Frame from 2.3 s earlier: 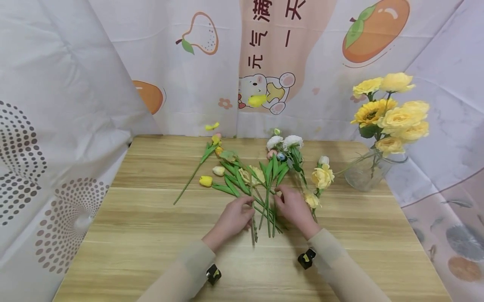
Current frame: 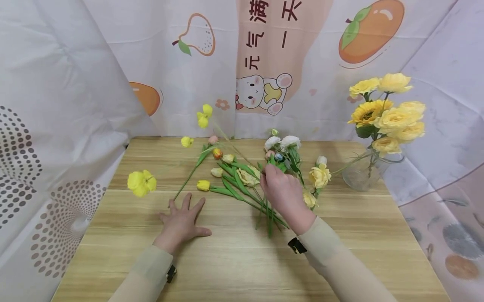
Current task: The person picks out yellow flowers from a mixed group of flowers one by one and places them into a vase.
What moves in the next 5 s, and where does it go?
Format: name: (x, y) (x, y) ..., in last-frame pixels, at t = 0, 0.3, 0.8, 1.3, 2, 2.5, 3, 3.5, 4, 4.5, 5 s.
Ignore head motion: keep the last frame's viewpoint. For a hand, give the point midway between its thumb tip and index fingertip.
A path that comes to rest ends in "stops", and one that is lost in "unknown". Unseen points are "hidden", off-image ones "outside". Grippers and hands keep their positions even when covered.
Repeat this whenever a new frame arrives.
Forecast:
yellow poppy branch: (216, 153) (213, 141) (249, 118) (295, 118) (323, 114) (344, 113) (337, 117) (348, 123) (346, 128) stops
right hand: (271, 175) (279, 164) (321, 141) (360, 137) (382, 136) (391, 147) (385, 134) (390, 152) (385, 166) (321, 189) (274, 190)

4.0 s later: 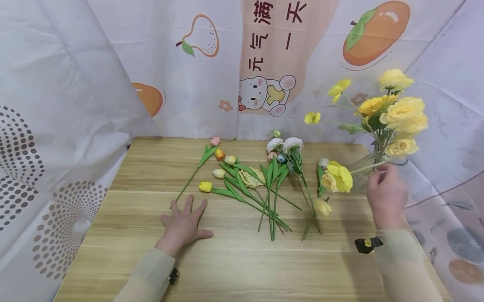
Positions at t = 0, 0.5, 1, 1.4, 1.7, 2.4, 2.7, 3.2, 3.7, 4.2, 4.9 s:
pale yellow tulip: (251, 173) (251, 173) (251, 173) (251, 173) (251, 173) (252, 172) (252, 172) (241, 164) (237, 160) (235, 160) (293, 168)
right hand: (389, 169) (323, 192) (276, 192) (266, 193) (272, 190) (283, 193) (284, 193) (277, 185) (285, 172) (304, 156) (368, 151)

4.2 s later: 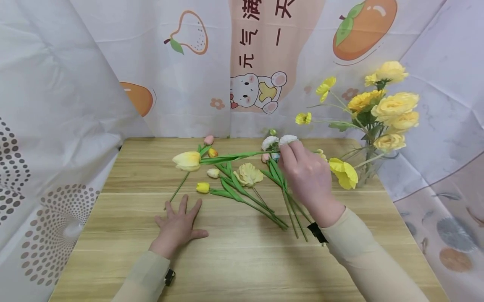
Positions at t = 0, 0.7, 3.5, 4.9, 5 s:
pale yellow tulip: (227, 158) (284, 164) (411, 153) stops
right hand: (295, 152) (358, 145) (351, 183) (257, 200) (258, 199)

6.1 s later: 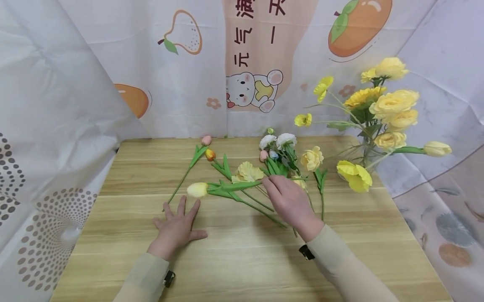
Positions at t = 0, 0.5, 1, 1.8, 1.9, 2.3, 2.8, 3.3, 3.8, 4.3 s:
cream yellow tulip: (231, 188) (260, 194) (300, 207) (372, 195) (389, 190) (416, 150) (400, 145) stops
right hand: (272, 183) (304, 187) (346, 198) (394, 169) (395, 165) (403, 153) (398, 158) (349, 178) (292, 191) (268, 192)

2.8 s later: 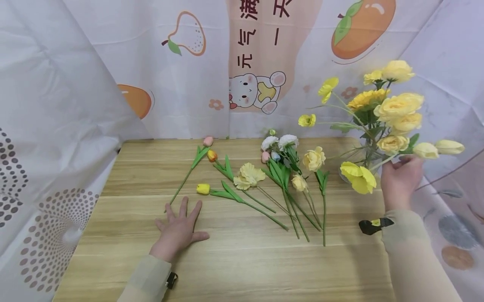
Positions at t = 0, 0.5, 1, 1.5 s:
right hand: (401, 160) (351, 180) (294, 193) (270, 193)

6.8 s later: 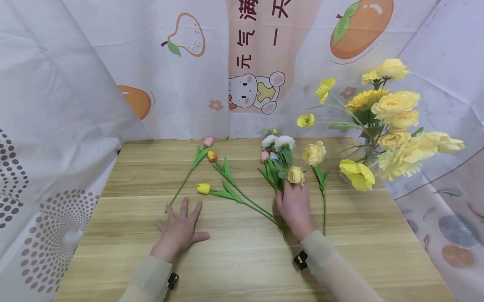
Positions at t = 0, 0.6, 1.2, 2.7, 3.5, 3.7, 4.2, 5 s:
orange-yellow tulip: (232, 183) (232, 183) (234, 179) (252, 198) (222, 201) (239, 176) (287, 147) (336, 123)
right hand: (287, 184) (253, 196) (255, 196) (302, 207) (282, 185) (298, 161) (341, 141) (373, 135)

